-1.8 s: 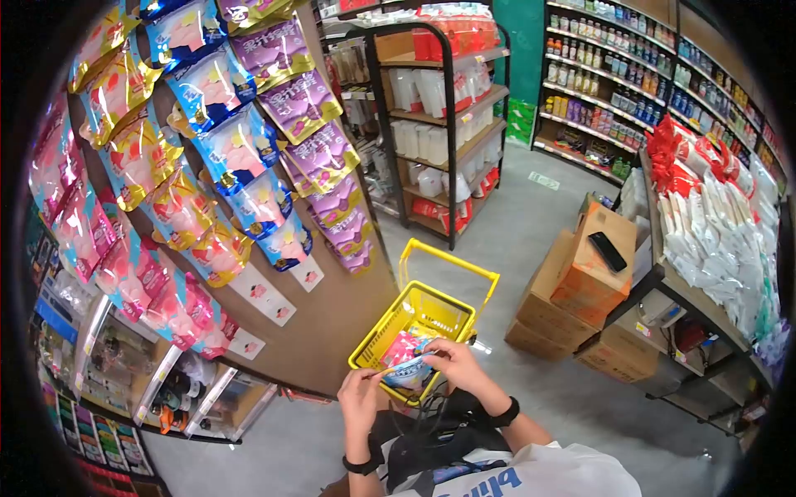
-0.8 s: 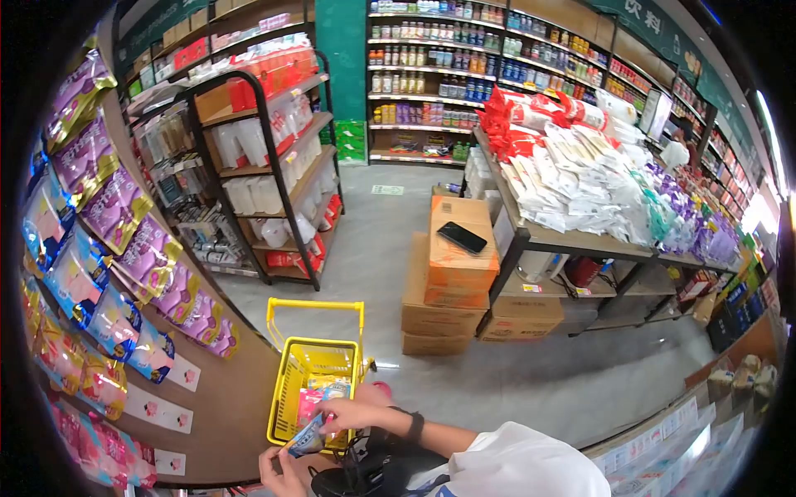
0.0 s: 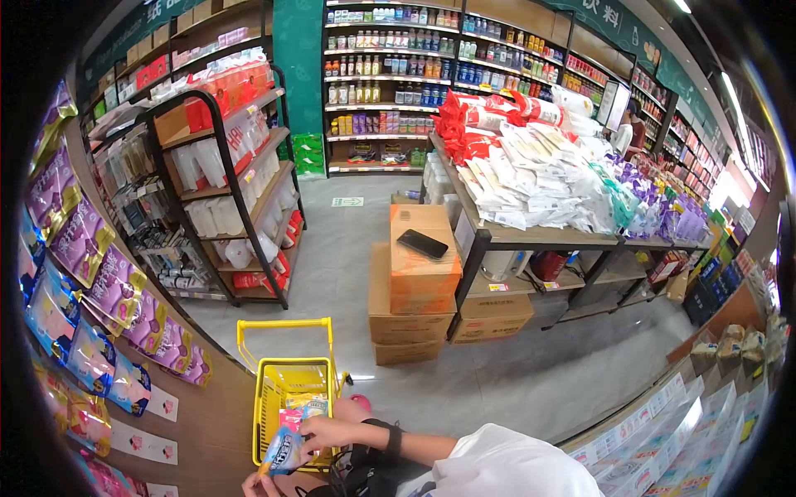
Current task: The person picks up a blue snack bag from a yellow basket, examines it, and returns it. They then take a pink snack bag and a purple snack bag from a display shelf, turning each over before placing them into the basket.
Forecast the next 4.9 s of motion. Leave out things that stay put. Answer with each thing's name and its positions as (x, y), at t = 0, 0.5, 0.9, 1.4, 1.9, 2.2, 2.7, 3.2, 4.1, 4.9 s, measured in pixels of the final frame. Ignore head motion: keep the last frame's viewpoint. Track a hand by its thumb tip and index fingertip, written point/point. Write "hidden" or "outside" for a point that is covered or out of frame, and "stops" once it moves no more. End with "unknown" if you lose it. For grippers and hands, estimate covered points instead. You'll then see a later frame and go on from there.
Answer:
blue snack bag: (282, 452) (258, 431) (276, 434) (307, 446) (311, 427) (282, 455) stops
pink snack bag: outside outside outside outside outside outside outside outside hidden (218, 485)
left hand: (264, 477)/(259, 475) (283, 468)/(265, 458) (282, 457)/(282, 454) (304, 468)/(309, 469) (259, 492)/(262, 488) (240, 496)/(241, 491) outside outside unknown
right hand: (305, 451)/(306, 443) (286, 441)/(287, 437) (286, 434)/(286, 432) (322, 431)/(323, 430) (321, 436)/(317, 434) (298, 434)/(295, 433) (183, 454)/(180, 456) (150, 489)/(140, 475) (137, 484)/(136, 478) (249, 484)/(251, 482)

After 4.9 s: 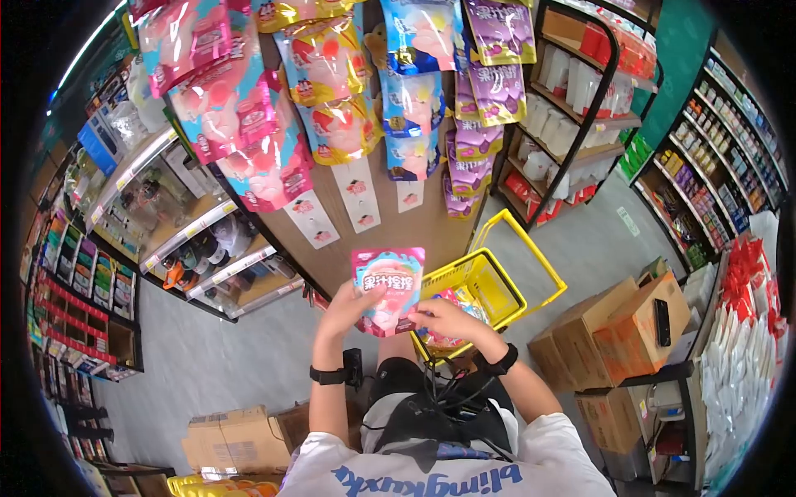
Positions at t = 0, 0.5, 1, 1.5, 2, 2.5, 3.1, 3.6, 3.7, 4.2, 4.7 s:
pink snack bag: (388, 291) (442, 324) (446, 337) (449, 331) (439, 323) (439, 323) (439, 323) (439, 323) (439, 323) hidden hidden
pink snack bag: (265, 169) (265, 169) (265, 169) (265, 169) (265, 169) (265, 169) (271, 164) (402, 212) (430, 229) (454, 283) (456, 292)
left hand: (384, 290)/(390, 281) (438, 316)/(435, 321) (438, 335)/(435, 340) (414, 318)/(414, 323) (359, 277)/(362, 274) (237, 214)/(244, 203) (247, 202)/(250, 190) (349, 255)/(354, 252) (376, 271)/(379, 263) (445, 303)/(440, 296) (448, 312)/(448, 303)
right hand: (411, 317)/(409, 316) (453, 316)/(446, 315) (456, 333)/(457, 332) (466, 329)/(466, 324) (438, 277)/(433, 274) (327, 205)/(323, 188) (311, 168)/(307, 162) (390, 254)/(390, 233) (411, 272)/(409, 252) (463, 299)/(459, 292) (467, 300)/(462, 296)

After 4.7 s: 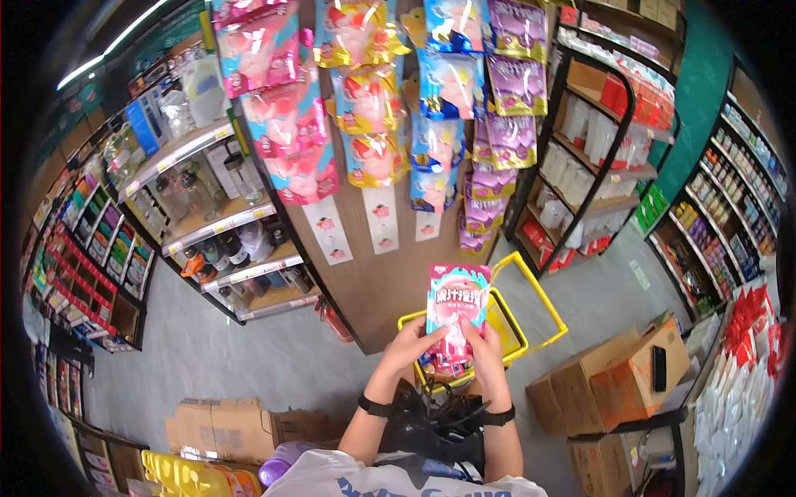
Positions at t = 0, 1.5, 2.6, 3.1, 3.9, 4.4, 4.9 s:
pink snack bag: (456, 313) (432, 310) (446, 332) (456, 320) (451, 357) (447, 346) (450, 333)
left hand: (447, 329)/(449, 322) (440, 329)/(427, 316) (422, 331)/(442, 347) (434, 329)/(440, 325) (443, 342)/(451, 340) (441, 334)/(455, 338) (442, 332)/(445, 335)
right hand: (466, 321)/(462, 318) (459, 351)/(456, 333) (453, 352)/(447, 341) (472, 334)/(467, 329) (449, 363)/(448, 337) (459, 349)/(460, 325) (475, 333)/(471, 328)

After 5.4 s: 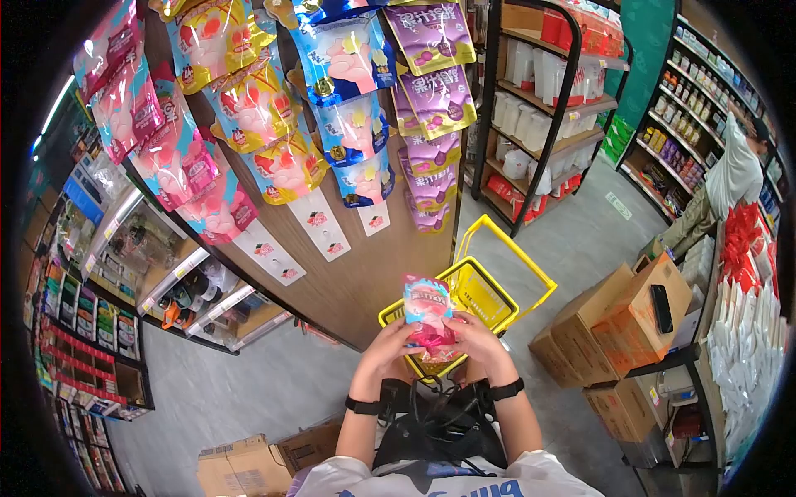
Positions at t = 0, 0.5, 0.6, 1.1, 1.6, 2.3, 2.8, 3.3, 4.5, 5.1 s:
pink snack bag: (428, 314) (436, 338) (437, 341) (433, 341) (434, 349) stops
left hand: (416, 323)/(422, 320) (431, 331)/(429, 336) (427, 336)/(425, 340) (413, 345)/(413, 345) (390, 383)/(381, 367) (404, 384)/(390, 356) (404, 382)/(390, 354) (406, 381)/(387, 350) (404, 377)/(384, 348) (408, 382)/(388, 356)
right hand: (447, 319)/(443, 315) (444, 332)/(440, 330) (443, 333)/(440, 333) (440, 337)/(438, 338) (474, 363)/(478, 362) (478, 369)/(486, 370) (482, 365)/(492, 368) (491, 368)/(503, 369) (487, 373)/(499, 363) (482, 375)/(490, 366)

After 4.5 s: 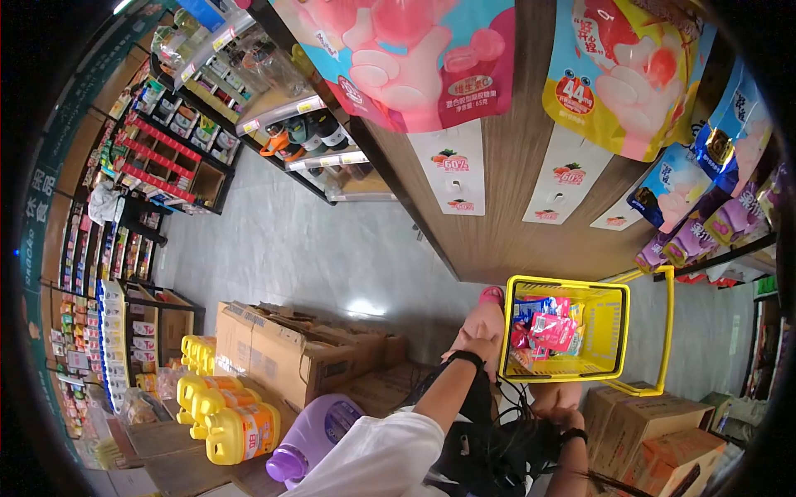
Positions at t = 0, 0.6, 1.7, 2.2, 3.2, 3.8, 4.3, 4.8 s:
yellow snack bag: (622, 81) (622, 81) (622, 81) (622, 81) (636, 165) (662, 83) (667, 190) (635, 440)
left hand: (494, 383)/(497, 332) (491, 383)/(492, 336) (548, 321)/(554, 296) (581, 207)/(575, 164) (564, 272)/(601, 233) (614, 163)/(635, 121) (584, 300)/(612, 271) (552, 452)/(578, 431)
right hand: (553, 413)/(567, 410) (548, 411)/(558, 406) (587, 360)/(590, 347) (667, 241)/(657, 196) (649, 368)/(660, 312) (626, 473)/(632, 449) (631, 481)/(636, 465) outside/(637, 480)

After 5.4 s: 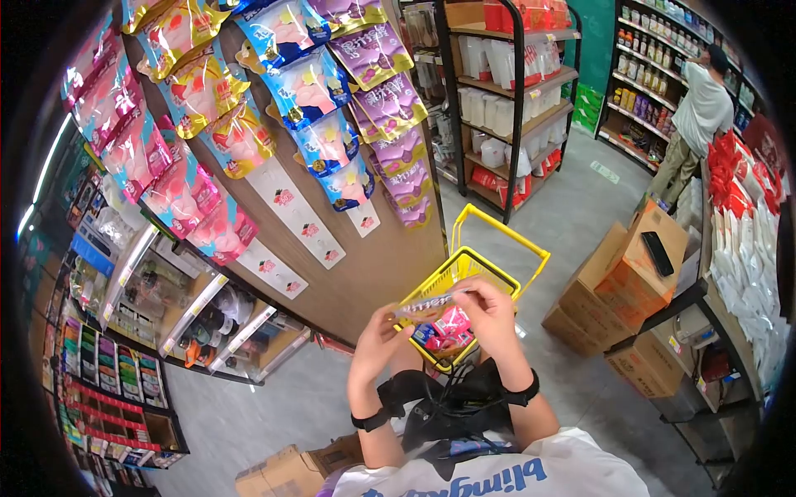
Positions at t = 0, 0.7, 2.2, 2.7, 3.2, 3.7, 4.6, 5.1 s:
yellow snack bag: (425, 308) (422, 332) (430, 339) (424, 336) (420, 334) (424, 335) (426, 338) (427, 290)
left hand: (408, 325)/(401, 313) (400, 329)/(398, 324) (409, 340)/(405, 331) (396, 334)/(390, 328) (391, 332)/(386, 327) (391, 333)/(386, 327) (397, 336)/(390, 331) (419, 335)/(412, 319)
right hand: (456, 297)/(455, 293) (436, 319)/(436, 310) (433, 340)/(431, 328) (437, 334)/(436, 323) (442, 329)/(444, 318) (446, 322)/(451, 311) (435, 356)/(431, 330) (439, 321)/(435, 305)

